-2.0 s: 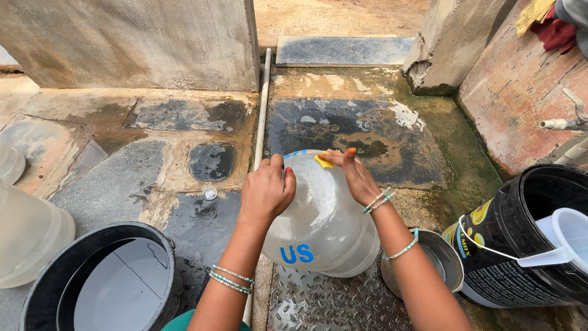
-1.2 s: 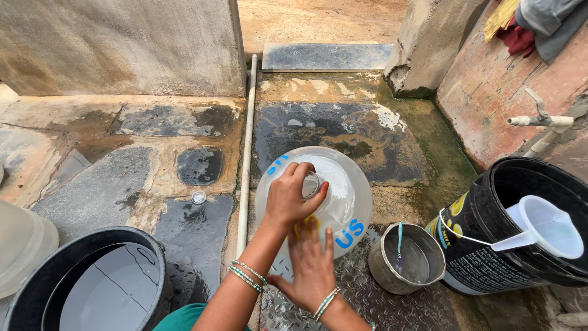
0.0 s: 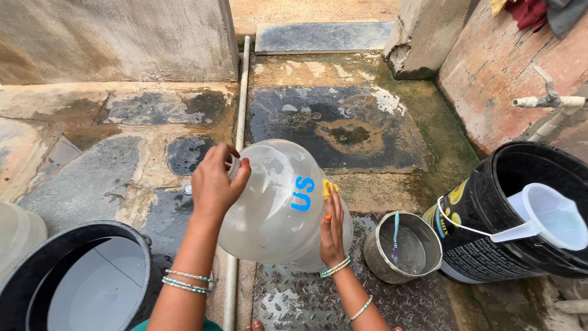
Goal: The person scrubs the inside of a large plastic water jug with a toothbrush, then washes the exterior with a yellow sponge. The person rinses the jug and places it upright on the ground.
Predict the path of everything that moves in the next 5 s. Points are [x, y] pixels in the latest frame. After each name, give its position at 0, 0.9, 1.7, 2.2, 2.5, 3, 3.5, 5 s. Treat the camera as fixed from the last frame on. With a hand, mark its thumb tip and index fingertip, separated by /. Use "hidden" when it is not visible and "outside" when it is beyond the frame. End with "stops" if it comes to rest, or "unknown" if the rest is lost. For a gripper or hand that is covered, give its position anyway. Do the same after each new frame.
large clear plastic water jug: [283, 206] [264, 200] [264, 208] [266, 209] [268, 210] [270, 207] [274, 207] [265, 212]
yellow sponge: [328, 189] [322, 198] [347, 221] [311, 216] [312, 192] [289, 202] [281, 171] [346, 251]
left hand: [246, 162]/[235, 158] [205, 165]/[200, 161] [193, 168]/[185, 169] [193, 170]/[184, 172] [199, 171]/[195, 170] [202, 165]/[194, 167] [219, 158]/[214, 162] [182, 170]/[176, 174]
right hand: [326, 223]/[330, 193] [318, 225]/[321, 197] [368, 226]/[349, 219] [296, 253]/[311, 216] [317, 225]/[314, 195] [280, 254]/[289, 206] [265, 206]/[272, 171] [368, 228]/[334, 235]

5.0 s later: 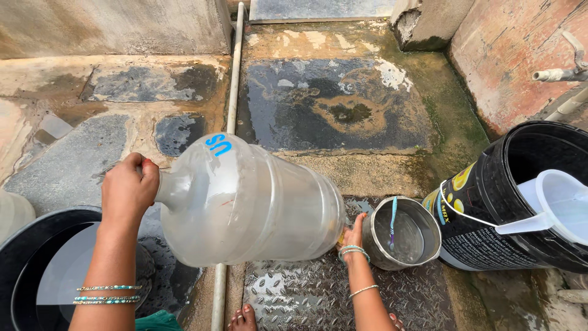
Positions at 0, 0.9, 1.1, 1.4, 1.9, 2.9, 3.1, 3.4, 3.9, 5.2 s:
large clear plastic water jug: [248, 202] [253, 214] [250, 212] [254, 206] [247, 202] [250, 216] [248, 216] [259, 200] [257, 201] [225, 211]
yellow sponge: [342, 238] [281, 166] [284, 169] [270, 234] [298, 202] [320, 254] [325, 264] [332, 280] stops
left hand: [150, 158]/[145, 162] [173, 178]/[160, 175] [168, 170]/[156, 168] [170, 170]/[159, 172] [156, 169]/[142, 170] [160, 162]/[163, 163] [143, 161]/[139, 151] outside outside outside
right hand: [366, 214]/[331, 221] [296, 172]/[282, 160] [284, 195]/[284, 170] [239, 282]/[271, 234] [275, 243]/[297, 205] [341, 212]/[342, 214] [345, 209]/[345, 212] [410, 219]/[410, 177] [434, 218]/[409, 187] [458, 242]/[441, 186]

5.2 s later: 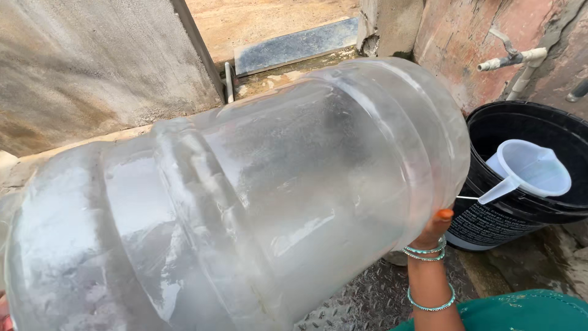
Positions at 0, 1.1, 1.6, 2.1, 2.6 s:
large clear plastic water jug: [248, 202] [261, 212] [276, 244] [265, 220] [254, 221]
left hand: [50, 288]/[55, 260] [85, 271]/[88, 242] [184, 214]/[178, 201] [127, 252]/[126, 226] [112, 262]/[109, 236]
right hand: [423, 198]/[407, 165] [434, 193]/[407, 175] [360, 218]/[361, 217] [390, 193]/[387, 184] [450, 220]/[432, 180]

